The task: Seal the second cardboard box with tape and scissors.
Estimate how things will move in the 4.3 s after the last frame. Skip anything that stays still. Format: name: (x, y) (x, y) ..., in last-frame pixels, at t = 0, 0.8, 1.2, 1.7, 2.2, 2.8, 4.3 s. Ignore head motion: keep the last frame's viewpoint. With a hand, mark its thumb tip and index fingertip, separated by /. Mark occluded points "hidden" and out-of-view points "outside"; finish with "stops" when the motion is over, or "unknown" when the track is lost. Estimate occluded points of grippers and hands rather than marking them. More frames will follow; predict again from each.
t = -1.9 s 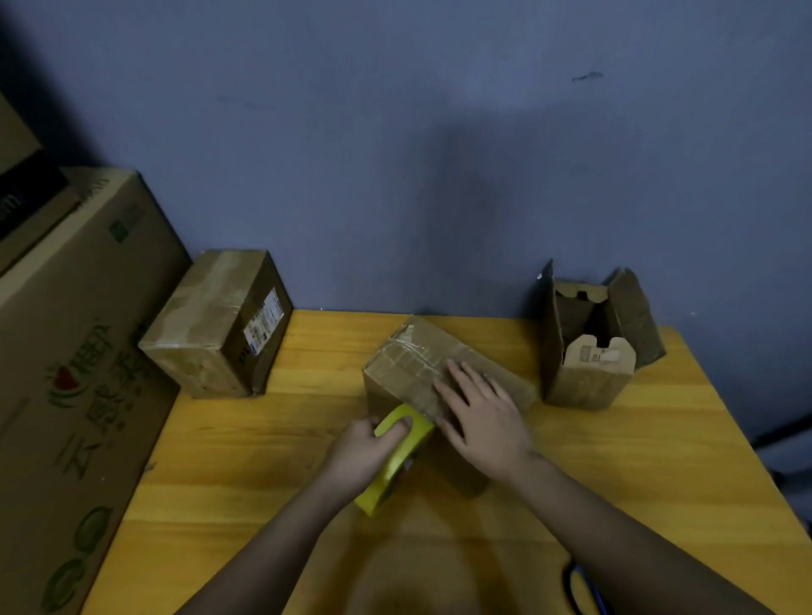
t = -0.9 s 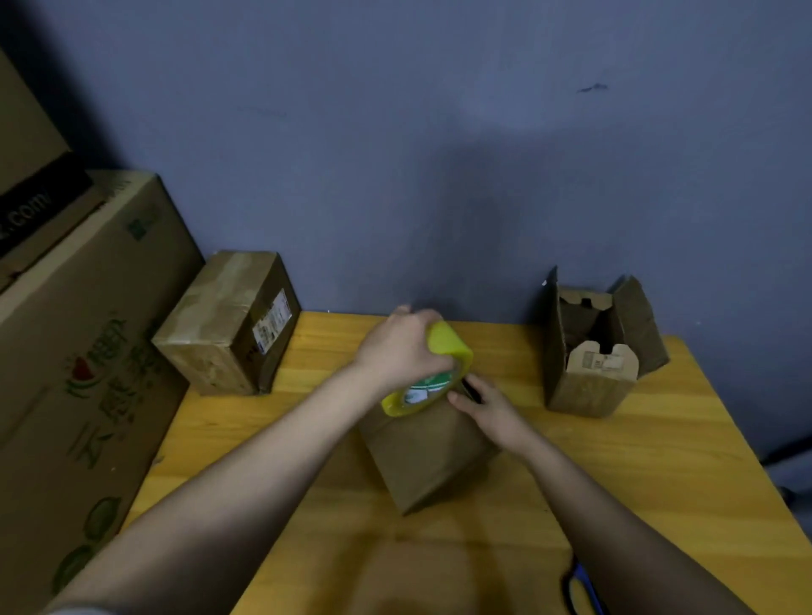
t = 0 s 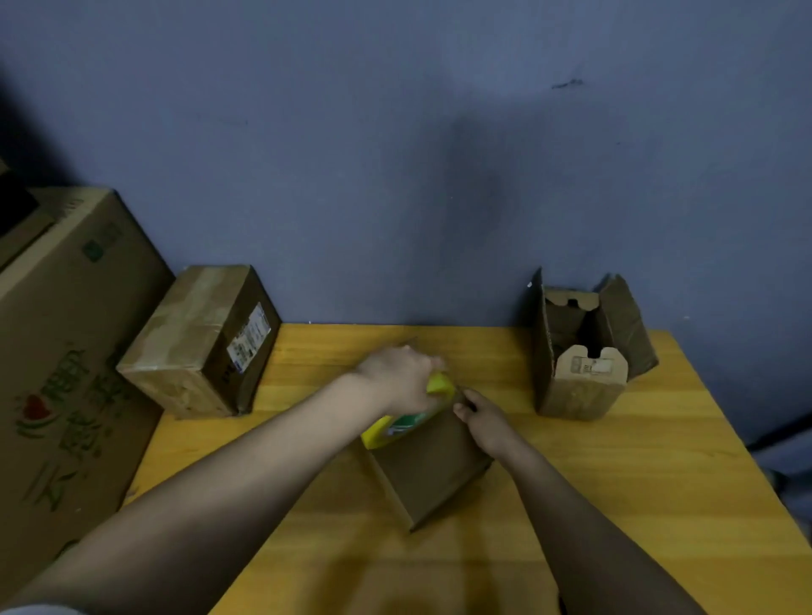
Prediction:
small taped cardboard box: (421, 444) (422, 430) (415, 428) (411, 430) (409, 433) (411, 435) (415, 418)
yellow roll of packing tape: (406, 412) (358, 426) (346, 450) (336, 455) (336, 455) (339, 454) (330, 485)
left hand: (445, 389)/(452, 352) (390, 417)/(379, 365) (374, 431)/(384, 381) (354, 451)/(362, 405) (361, 447)/(369, 400) (369, 443)/(365, 379) (339, 504)/(323, 443)
right hand: (454, 399)/(454, 387) (452, 397)/(452, 387) (450, 396)/(451, 388) (452, 401)/(457, 373) (407, 445)/(432, 381) (367, 486)/(393, 404) (381, 456)/(383, 402)

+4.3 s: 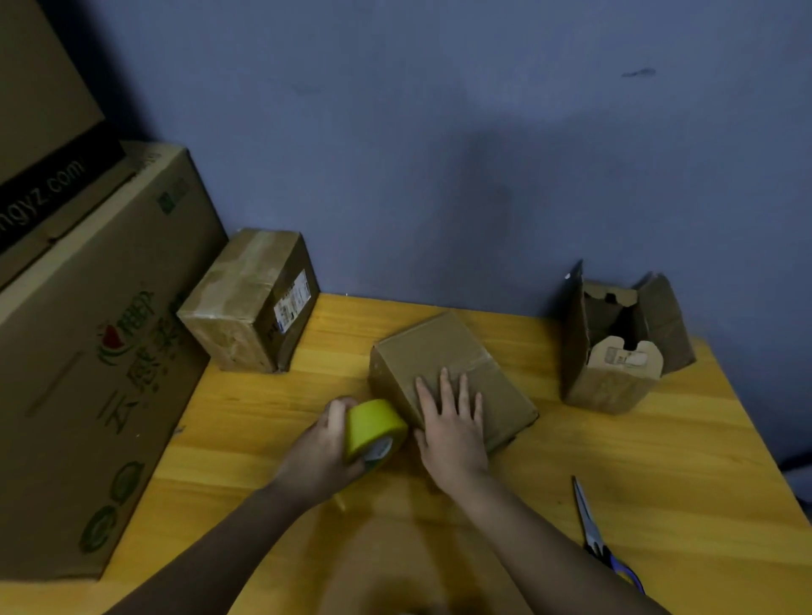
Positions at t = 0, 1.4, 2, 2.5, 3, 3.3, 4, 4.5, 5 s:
small taped cardboard box: (450, 387) (448, 420) (441, 409) (435, 408) (443, 407) (443, 402) (466, 395) (459, 413) (455, 413)
yellow roll of packing tape: (368, 437) (455, 373) (399, 407) (353, 436) (353, 437) (362, 428) (409, 372) (501, 357) (506, 354)
left hand: (375, 456)/(363, 400) (491, 356)/(508, 317) unknown
right hand: (415, 419)/(421, 369) (476, 391)/(478, 377) (478, 390)/(483, 355) (468, 392)/(477, 358) (392, 438)/(424, 369) (401, 418)/(415, 369) (448, 376)/(457, 338) (502, 386)/(494, 375) (501, 387)/(490, 379)

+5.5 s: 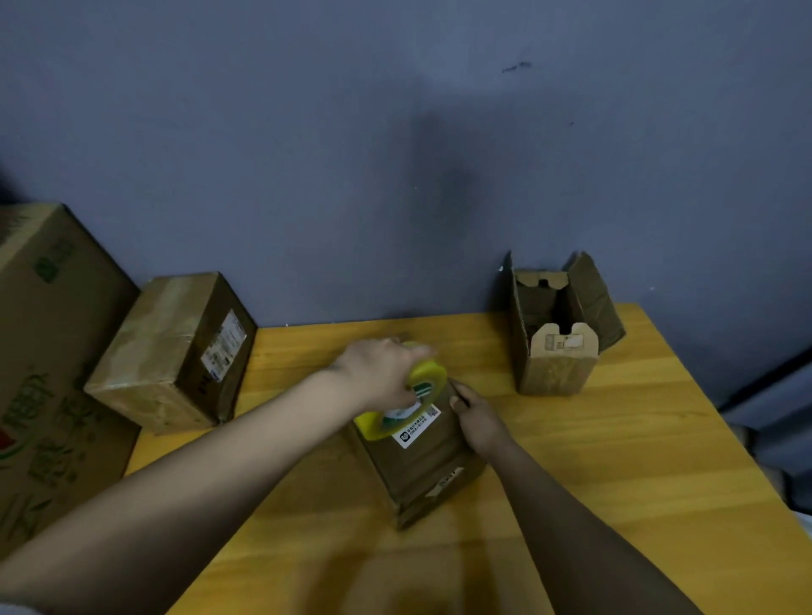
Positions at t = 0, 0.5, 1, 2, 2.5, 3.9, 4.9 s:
small taped cardboard box: (412, 434) (410, 431) (413, 432) (406, 433) (403, 432) (406, 414) (407, 420)
yellow roll of packing tape: (401, 399) (366, 425) (377, 404) (347, 428) (296, 479) (326, 489) (374, 395)
left hand: (416, 383)/(440, 335) (388, 408)/(407, 364) (386, 414)/(365, 357) (367, 411)/(380, 358) (326, 455)/(345, 404) (332, 504)/(313, 449) (389, 378)/(380, 328)
right hand: (450, 391)/(444, 376) (449, 392)/(452, 372) (389, 439)/(416, 378) (372, 465)/(397, 388) (370, 468)/(395, 388) (380, 489)/(375, 430) (415, 388)/(415, 356)

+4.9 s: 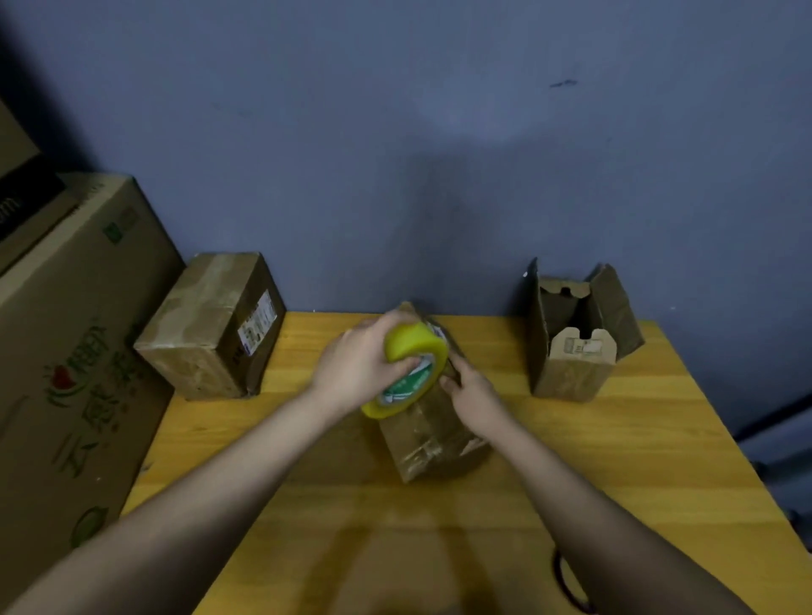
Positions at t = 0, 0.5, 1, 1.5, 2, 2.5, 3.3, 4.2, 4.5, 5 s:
small taped cardboard box: (429, 403) (432, 412) (437, 409) (438, 407) (430, 397) (430, 395) (435, 389) (449, 364) stops
yellow roll of packing tape: (406, 370) (459, 350) (452, 348) (427, 360) (368, 392) (342, 414) (360, 419) (404, 433) (398, 448) (410, 437)
left hand: (422, 356)/(417, 310) (472, 346)/(461, 300) (449, 347)/(464, 288) (429, 355)/(455, 300) (389, 382)/(420, 337) (365, 407)/(399, 368) (372, 420)/(378, 362) (425, 395)/(413, 405) (416, 406)/(401, 416) (416, 427)/(419, 429)
right hand: (439, 373)/(441, 345) (469, 387)/(488, 356) (399, 417)/(481, 357) (401, 415)/(481, 358) (398, 416)/(461, 359) (400, 414)/(462, 357) (400, 403)/(398, 353) (446, 381)/(435, 337) (432, 381)/(432, 341) (433, 369)/(433, 339)

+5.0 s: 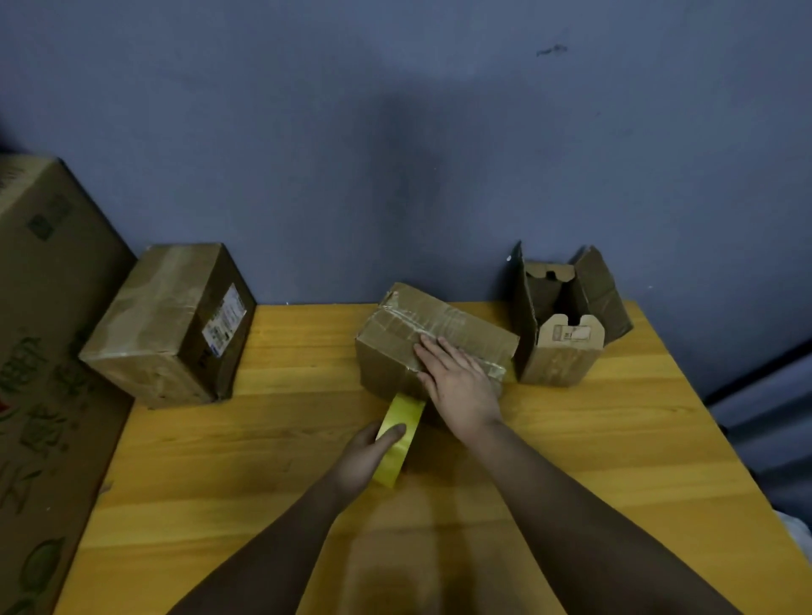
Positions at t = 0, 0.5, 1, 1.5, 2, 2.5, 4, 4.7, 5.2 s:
yellow roll of packing tape: (398, 439) (392, 448) (389, 452) (388, 453) (389, 453) (388, 457) (384, 465) (395, 480) (406, 493)
blue-handled scissors: (585, 529) (585, 529) (585, 529) (574, 531) (513, 499) (465, 448) (448, 433) (459, 479) (480, 513)
left hand: (405, 428)/(407, 429) (408, 423)/(403, 431) (400, 408)/(390, 393) (398, 411)/(390, 398) (397, 407)/(395, 399) (398, 411)/(399, 405) (395, 417)/(384, 444) (400, 486)/(399, 479) (418, 529)/(421, 488)
right hand: (420, 365)/(418, 334) (419, 369)/(417, 336) (565, 457)/(563, 450) (553, 538)/(586, 539) (481, 505)/(514, 492) (441, 456)/(480, 432) (434, 438)/(475, 404) (459, 492)/(478, 475) (485, 526)/(499, 514)

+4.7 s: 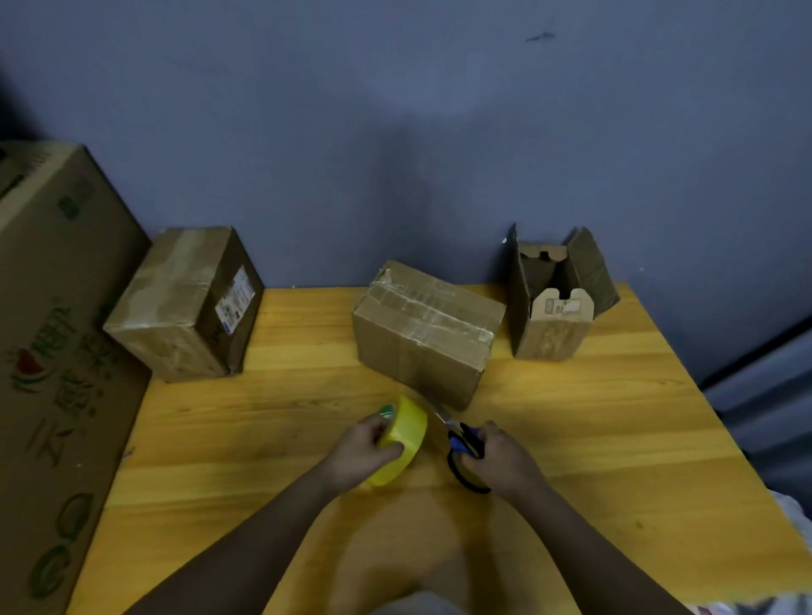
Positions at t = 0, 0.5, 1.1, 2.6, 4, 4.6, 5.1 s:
small taped cardboard box: (426, 334) (426, 334) (426, 334) (431, 320) (387, 335) stops
yellow roll of packing tape: (397, 440) (408, 454) (374, 471) stops
blue-handled scissors: (457, 435) (475, 467) (444, 486) stops
left hand: (402, 443)/(401, 437) (420, 483)/(422, 448) (367, 546)/(376, 504) (408, 338)/(415, 291) (362, 323)/(355, 308) stops
right hand: (457, 450)/(475, 437) (481, 482)/(495, 472) (442, 502)/(462, 472) (413, 339)/(423, 302) (366, 317)/(384, 287) (367, 302)/(381, 270) (359, 286)/(377, 255)

